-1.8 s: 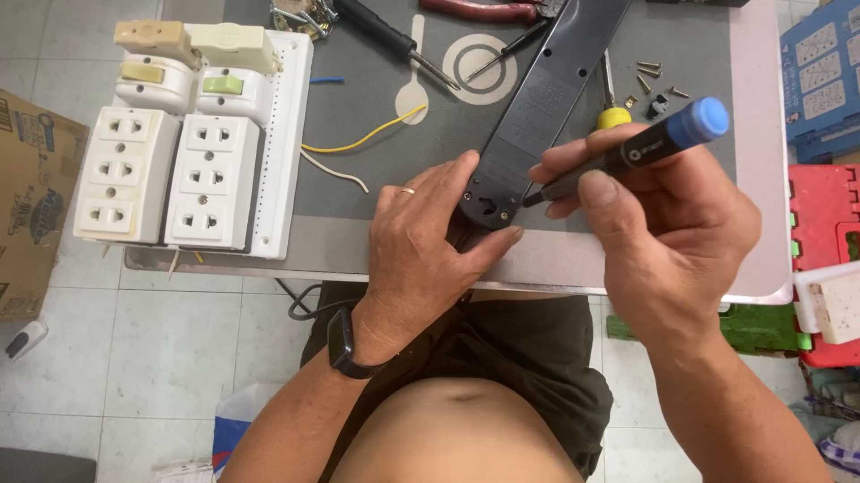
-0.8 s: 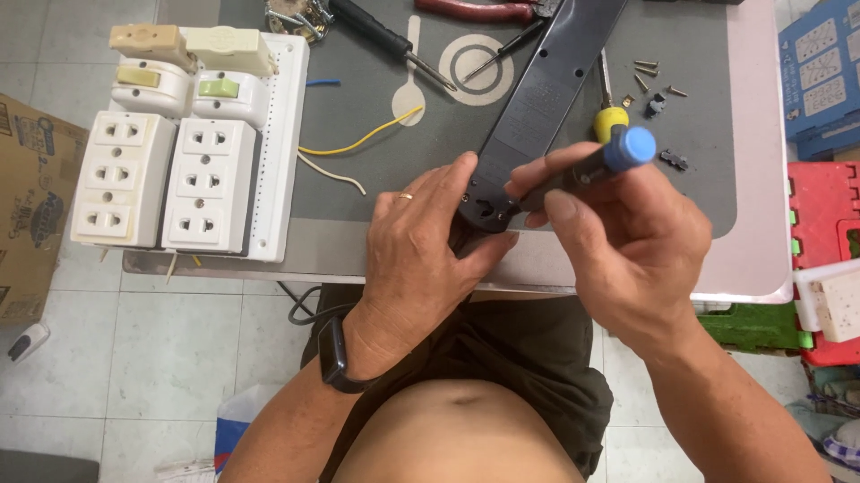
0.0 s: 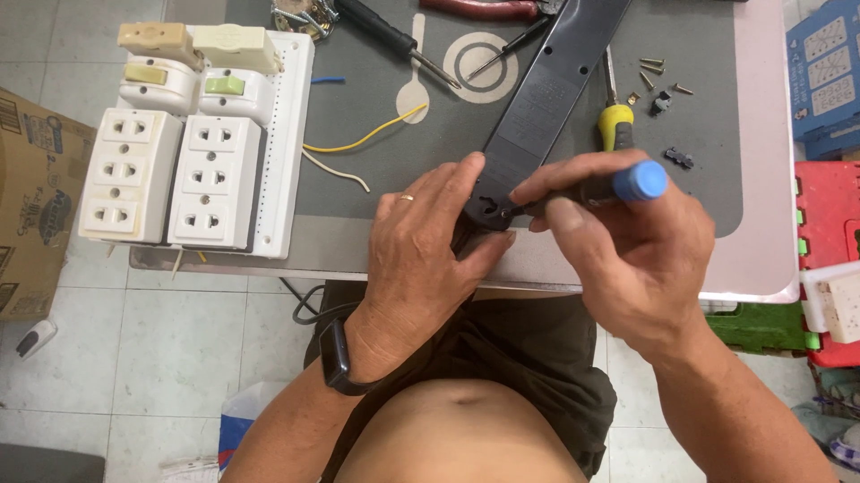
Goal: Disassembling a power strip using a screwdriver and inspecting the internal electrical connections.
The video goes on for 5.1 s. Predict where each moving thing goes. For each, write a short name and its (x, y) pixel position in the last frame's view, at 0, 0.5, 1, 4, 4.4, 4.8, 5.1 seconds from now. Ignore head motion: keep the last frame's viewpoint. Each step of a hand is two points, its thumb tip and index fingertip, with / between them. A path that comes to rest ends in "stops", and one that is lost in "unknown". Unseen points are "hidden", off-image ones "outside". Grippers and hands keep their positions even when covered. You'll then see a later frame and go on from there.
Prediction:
black precision screwdriver with blue cap: (591, 192) (581, 190) (575, 177) (669, 153) (554, 153) (531, 138) (496, 123)
black power strip back cover: (558, 75) (555, 78) (555, 77) (574, 81) (538, 58) (534, 55) (538, 29)
black power strip body with cord and colored sockets: (555, 89) (552, 91) (553, 91) (570, 95) (533, 71) (524, 65) (529, 33)
left hand: (506, 237)/(480, 159) (508, 233)/(477, 159) (509, 234)/(476, 158) (533, 237)/(461, 167) (505, 218)/(447, 177) (503, 220)/(443, 177) (502, 225)/(446, 169)
right hand: (558, 197)/(544, 188) (516, 187)/(542, 202) (515, 154)/(563, 178) (647, 118)/(676, 47) (556, 111)/(561, 73) (488, 108)/(502, 110) (475, 111)/(446, 96)

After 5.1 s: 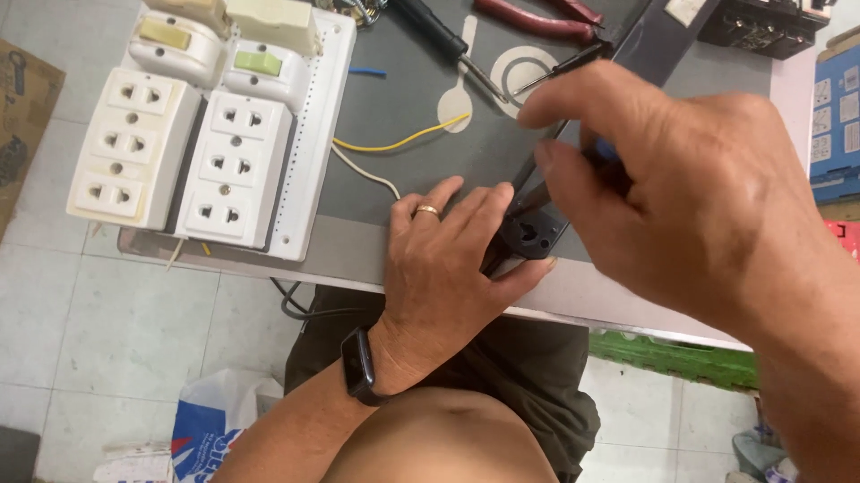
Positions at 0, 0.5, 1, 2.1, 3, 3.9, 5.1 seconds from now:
black precision screwdriver with blue cap: (591, 162) (619, 160) (656, 156) hidden (589, 198) (561, 206) (589, 200)
black power strip back cover: (632, 64) (634, 89) (678, 63) (644, 96) (643, 76) (570, 148) (639, 88)
black power strip body with cord and colored sockets: (621, 67) (625, 101) (678, 71) (638, 108) (635, 82) (562, 156) (629, 88)
left hand: (551, 258)/(503, 193) (538, 248)/(509, 200) (534, 245)/(519, 223) (511, 256)/(508, 235) (532, 261)/(499, 211) (540, 267)/(498, 201) (546, 271)/(498, 195)
right hand: (568, 145)/(541, 126) (583, 194)/(521, 138) (603, 130)/(641, 103) (562, 225)/(548, 158) (513, 207)/(569, 56) (572, 188)/(532, 131) (550, 190)/(554, 148)

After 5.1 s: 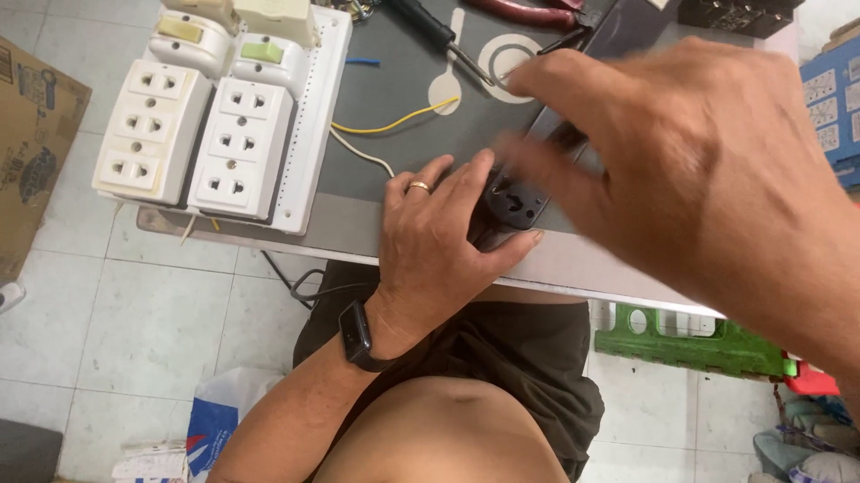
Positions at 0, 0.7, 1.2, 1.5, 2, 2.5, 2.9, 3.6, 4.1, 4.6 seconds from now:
black precision screwdriver with blue cap: (562, 140) (548, 135) (546, 145) (551, 139) (560, 137) (585, 133) (572, 144) (632, 121) (593, 140) (588, 146)
black power strip back cover: (611, 47) (613, 40) (612, 42) (618, 43) (616, 44) (640, 14) (621, 49) (575, 117) (630, 43) (626, 50)
black power strip body with cord and colored sockets: (602, 48) (602, 42) (601, 45) (608, 45) (607, 46) (629, 15) (612, 51) (565, 126) (621, 45) (614, 54)
left hand: (536, 231)/(487, 158) (533, 226)/(490, 164) (532, 226)/(489, 165) (526, 226)/(489, 159) (535, 227)/(488, 158) (535, 235)/(487, 159) (530, 235)/(487, 160) (521, 225)/(493, 153) (508, 239)/(482, 168) (506, 240)/(480, 167)
right hand: (526, 133)/(528, 93) (566, 138)/(503, 82) (522, 155)/(495, 95) (564, 149)/(487, 84) (584, 144)/(494, 86) (609, 137)/(530, 63) (592, 147)/(517, 94) (644, 125)/(572, 52) (610, 147)/(541, 88) (572, 137)/(533, 100)

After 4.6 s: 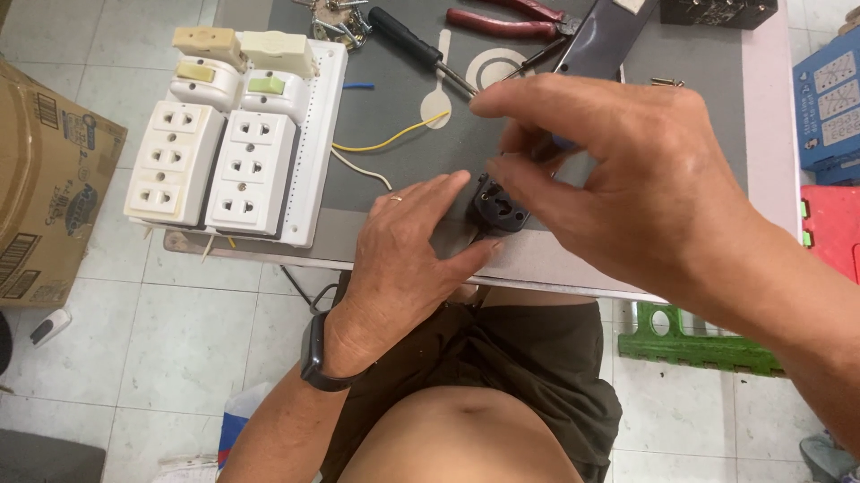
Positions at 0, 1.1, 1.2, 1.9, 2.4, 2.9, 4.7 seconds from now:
black precision screwdriver with blue cap: (543, 152) (523, 146) (523, 142) (528, 149) (525, 162) (531, 158) hidden
black power strip back cover: (589, 60) (587, 52) (587, 49) (590, 57) (592, 52) (592, 57) (603, 97)
black power strip body with cord and colored sockets: (578, 64) (576, 55) (576, 53) (579, 59) (581, 55) (581, 60) (614, 107)
left hand: (494, 244)/(464, 178) (504, 251)/(473, 175) (503, 251)/(472, 174) (501, 248)/(473, 174) (503, 256)/(475, 180) (502, 255)/(473, 178) (607, 143)/(555, 91)
right hand: (529, 145)/(488, 115) (537, 153)/(477, 101) (541, 154)/(474, 97) (529, 154)/(488, 129) (531, 155)/(462, 123) (549, 163)/(479, 116) unknown

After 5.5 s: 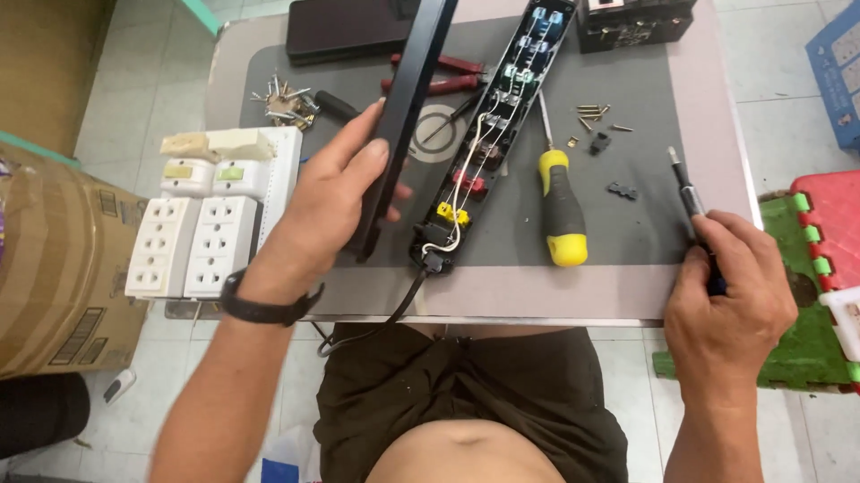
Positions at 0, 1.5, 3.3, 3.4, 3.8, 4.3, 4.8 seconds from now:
black precision screwdriver with blue cap: (696, 217) (677, 217) hidden (677, 218) (687, 216) stops
black power strip back cover: (403, 107) (385, 137) stops
black power strip body with cord and colored sockets: (497, 127) (449, 137) (444, 145) (445, 145) (452, 142) (451, 151) (427, 168)
left hand: (385, 151)/(384, 106) (372, 213)/(386, 185) (410, 258)/(368, 201) (410, 258)/(366, 199) (412, 262)/(368, 199) (390, 273)/(347, 223) (364, 295)/(318, 236)
right hand: (710, 244)/(697, 218) (700, 239)/(716, 207) unknown

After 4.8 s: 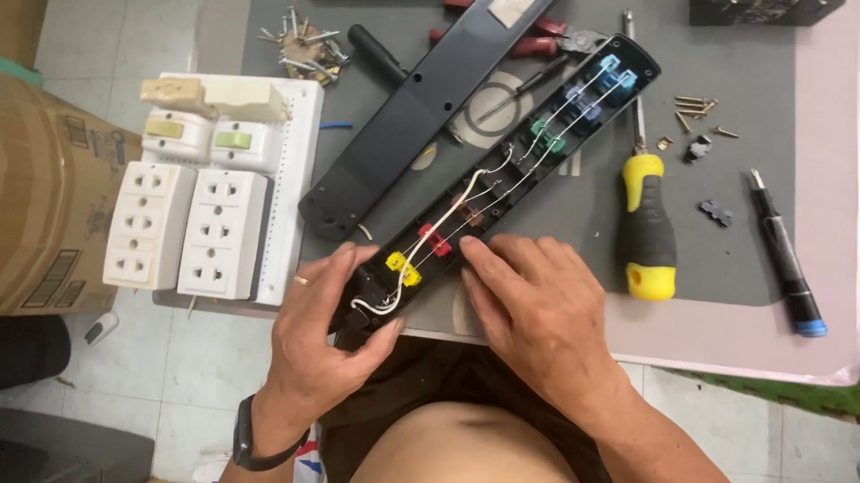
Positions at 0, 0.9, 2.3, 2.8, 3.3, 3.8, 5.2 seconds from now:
black power strip body with cord and colored sockets: (500, 180) (458, 198) (477, 191) (480, 193) (488, 192) (512, 180) (510, 170)
left hand: (394, 313)/(348, 250) (292, 341)/(286, 330) (309, 335)/(306, 330) (370, 308)/(378, 270) (412, 288)/(399, 256) (425, 230)/(418, 243) (595, 58)/(589, 93)
right hand: (469, 264)/(467, 243) (460, 245)/(463, 231) (469, 246)/(464, 236) (466, 250)/(468, 234) (468, 253)/(470, 236) (465, 269)/(473, 240) (473, 271)/(483, 236)

